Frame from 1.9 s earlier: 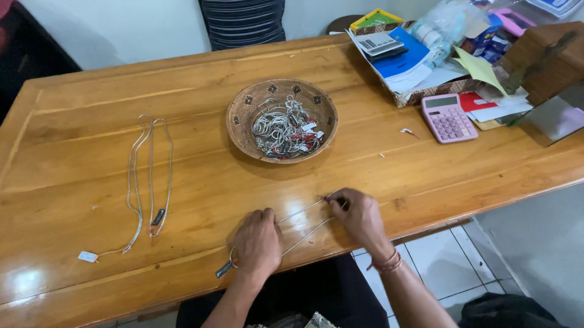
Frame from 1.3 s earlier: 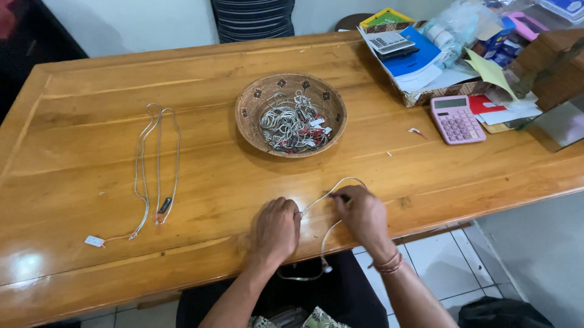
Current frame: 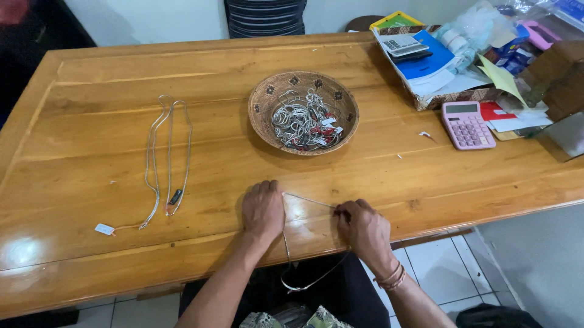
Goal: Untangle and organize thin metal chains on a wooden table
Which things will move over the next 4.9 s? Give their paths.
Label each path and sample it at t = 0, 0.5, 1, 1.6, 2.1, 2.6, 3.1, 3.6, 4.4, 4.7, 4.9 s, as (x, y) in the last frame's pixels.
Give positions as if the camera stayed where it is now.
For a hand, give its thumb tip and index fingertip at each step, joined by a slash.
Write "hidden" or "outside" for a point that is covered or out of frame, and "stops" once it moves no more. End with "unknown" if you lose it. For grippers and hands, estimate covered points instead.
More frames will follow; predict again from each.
silver chain with tag: (308, 232) (318, 195) (320, 195) (330, 190) (329, 190) (333, 191) (315, 201) (320, 199) (332, 191) (340, 189) (338, 189)
small purple polishing cloth: (343, 215) (373, 165) (346, 191) (276, 214) (280, 208) (302, 193) (321, 182) (338, 175) (298, 207) (301, 200) (312, 201)
left hand: (278, 195)/(275, 194) (266, 206)/(263, 201) (280, 240)/(275, 218) (289, 248)/(281, 227) (288, 248)/(278, 233) stops
right hand: (340, 217)/(340, 213) (373, 167)/(372, 164) (339, 193)/(341, 189) (273, 213)/(269, 212) (281, 208)/(279, 210) (301, 193)/(296, 194) (320, 185)/(316, 183) (336, 180)/(332, 177) (298, 208)/(291, 210) (300, 201)/(293, 202) (311, 203)/(303, 201)

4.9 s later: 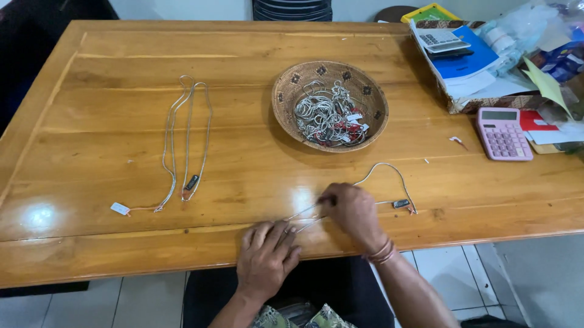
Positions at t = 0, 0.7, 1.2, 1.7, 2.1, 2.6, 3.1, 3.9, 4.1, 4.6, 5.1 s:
silver chain with tag: (360, 191) (333, 205) (357, 194) (359, 193) (344, 201) (346, 204) (345, 204) (343, 199) (341, 198) (333, 203) (332, 210)
small purple polishing cloth: (329, 200) (340, 189) (311, 205) (319, 204) (366, 182) (385, 183) (378, 205) (323, 216) (335, 218) (338, 218) (375, 209)
left hand: (301, 245)/(296, 230) (301, 246)/(296, 229) (301, 244)/(296, 228) (301, 244)/(297, 229) (301, 245)/(296, 228) (301, 248)/(294, 228) (287, 232)/(290, 222) (303, 248)/(295, 225) (299, 251)/(290, 226) (287, 251)/(282, 235) (277, 255)/(275, 238)
right hand: (329, 202)/(320, 200) (334, 191)/(329, 189) (308, 207)/(301, 207) (316, 206)/(307, 207) (361, 182)/(360, 181) (379, 184)/(378, 181) (371, 207)/(370, 203) (317, 217)/(312, 213) (329, 218)/(324, 211) (334, 220)/(331, 214) (370, 212)/(366, 205)

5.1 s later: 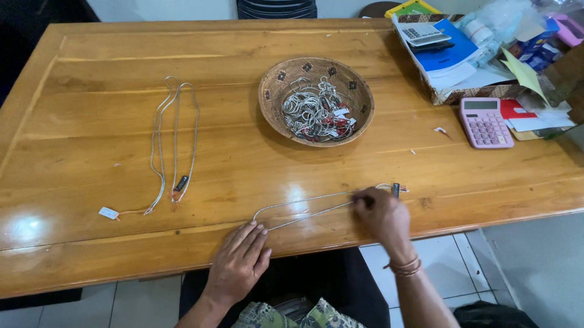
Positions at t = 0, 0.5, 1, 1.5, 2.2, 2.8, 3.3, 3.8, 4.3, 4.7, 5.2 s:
silver chain with tag: (323, 203) (325, 202) (323, 200) (318, 199) (321, 198) (297, 213) (314, 209) (299, 211) (265, 207) (255, 240) (296, 218)
small purple polishing cloth: (365, 200) (276, 211) (256, 221) (254, 211) (276, 208) (298, 197) (403, 189) (411, 193) (359, 200) (327, 199) (313, 199)
left hand: (270, 249)/(267, 233) (266, 249)/(265, 232) (265, 247)/(261, 236) (264, 249)/(261, 236) (266, 221)/(260, 220) (256, 224)/(249, 226) (238, 194)/(231, 186) (374, 197)/(376, 191) (332, 163)/(335, 157) (306, 218)/(312, 190) (299, 201)/(298, 199)
right hand: (361, 203)/(356, 197) (273, 212)/(270, 210) (253, 219)/(252, 219) (251, 210)/(250, 213) (273, 210)/(269, 207) (297, 199)/(288, 196) (405, 189)/(403, 185) (418, 191)/(413, 190) (368, 198)/(366, 197) (321, 197)/(320, 192) (319, 203)/(323, 197)

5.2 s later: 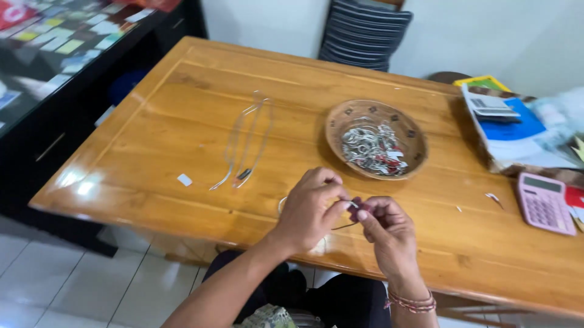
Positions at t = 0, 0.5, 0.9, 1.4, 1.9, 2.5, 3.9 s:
silver chain with tag: (338, 219) (340, 229) (339, 230) (331, 224) (330, 239) (289, 212) (335, 249)
small purple polishing cloth: (356, 209) (358, 203) (345, 218) (349, 227) (348, 230) (344, 243) (346, 250)
left hand: (347, 202)/(345, 201) (342, 210)/(341, 215) (343, 212)/(344, 222) (339, 227)/(337, 230) (344, 229)/(343, 232) (342, 229)/(335, 231) (340, 239)/(330, 238)
right hand: (360, 214)/(365, 210) (357, 214)/(359, 202) (345, 222)/(349, 212) (362, 213)/(361, 209) (351, 233)/(350, 220) (351, 240)/(344, 232) (352, 246)/(346, 247)

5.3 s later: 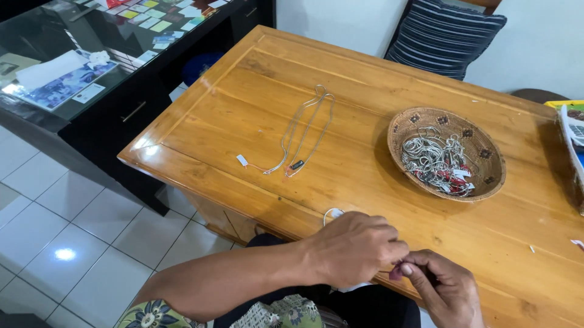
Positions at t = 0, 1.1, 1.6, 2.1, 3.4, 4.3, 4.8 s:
silver chain with tag: (381, 272) (390, 254) (388, 257) (384, 252) (382, 239) (384, 234) (370, 243)
small purple polishing cloth: (398, 271) (396, 265) (391, 266) (388, 261) (396, 251) (383, 241) (392, 248)
left hand: (398, 264)/(389, 257) (377, 247)/(376, 246) (393, 263)/(384, 259) (378, 249)/(380, 244) (378, 228)/(374, 231) (390, 233)/(380, 231) (372, 225)/(363, 228)
right hand: (402, 270)/(396, 268) (400, 262)/(394, 264) (396, 258)/(393, 259) (392, 257)/(389, 255) (398, 244)/(392, 244) (387, 235)/(389, 228) (392, 241)/(388, 242)

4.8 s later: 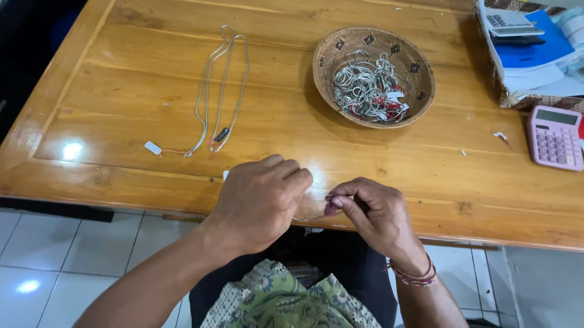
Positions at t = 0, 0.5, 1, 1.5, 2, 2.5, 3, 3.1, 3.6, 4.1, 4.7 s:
silver chain with tag: (308, 208) (317, 202) (312, 197) (312, 196) (304, 190) (319, 191) (303, 184) (302, 186) (313, 192) (315, 196) (317, 209)
small purple polishing cloth: (332, 206) (321, 211) (329, 203) (338, 202) (346, 183) (328, 186) (304, 216) (306, 218) (319, 187) (317, 209) (326, 222)
left hand: (305, 189)/(298, 194) (315, 198)/(312, 200) (304, 188)/(300, 191) (302, 188)/(296, 188) (290, 179)/(285, 182) (316, 190)/(305, 192) (294, 169)/(289, 171) (293, 170)/(288, 171) (311, 194)/(304, 196) (311, 199)/(301, 201) (310, 210)/(303, 212)
right hand: (331, 198)/(327, 200) (318, 204)/(317, 200) (327, 198)/(324, 196) (337, 196)/(332, 190) (352, 177)/(345, 168) (328, 189)/(329, 163) (295, 220)/(296, 214) (303, 211)/(300, 207) (322, 193)/(328, 174) (323, 201)/(316, 203) (328, 211)/(324, 218)

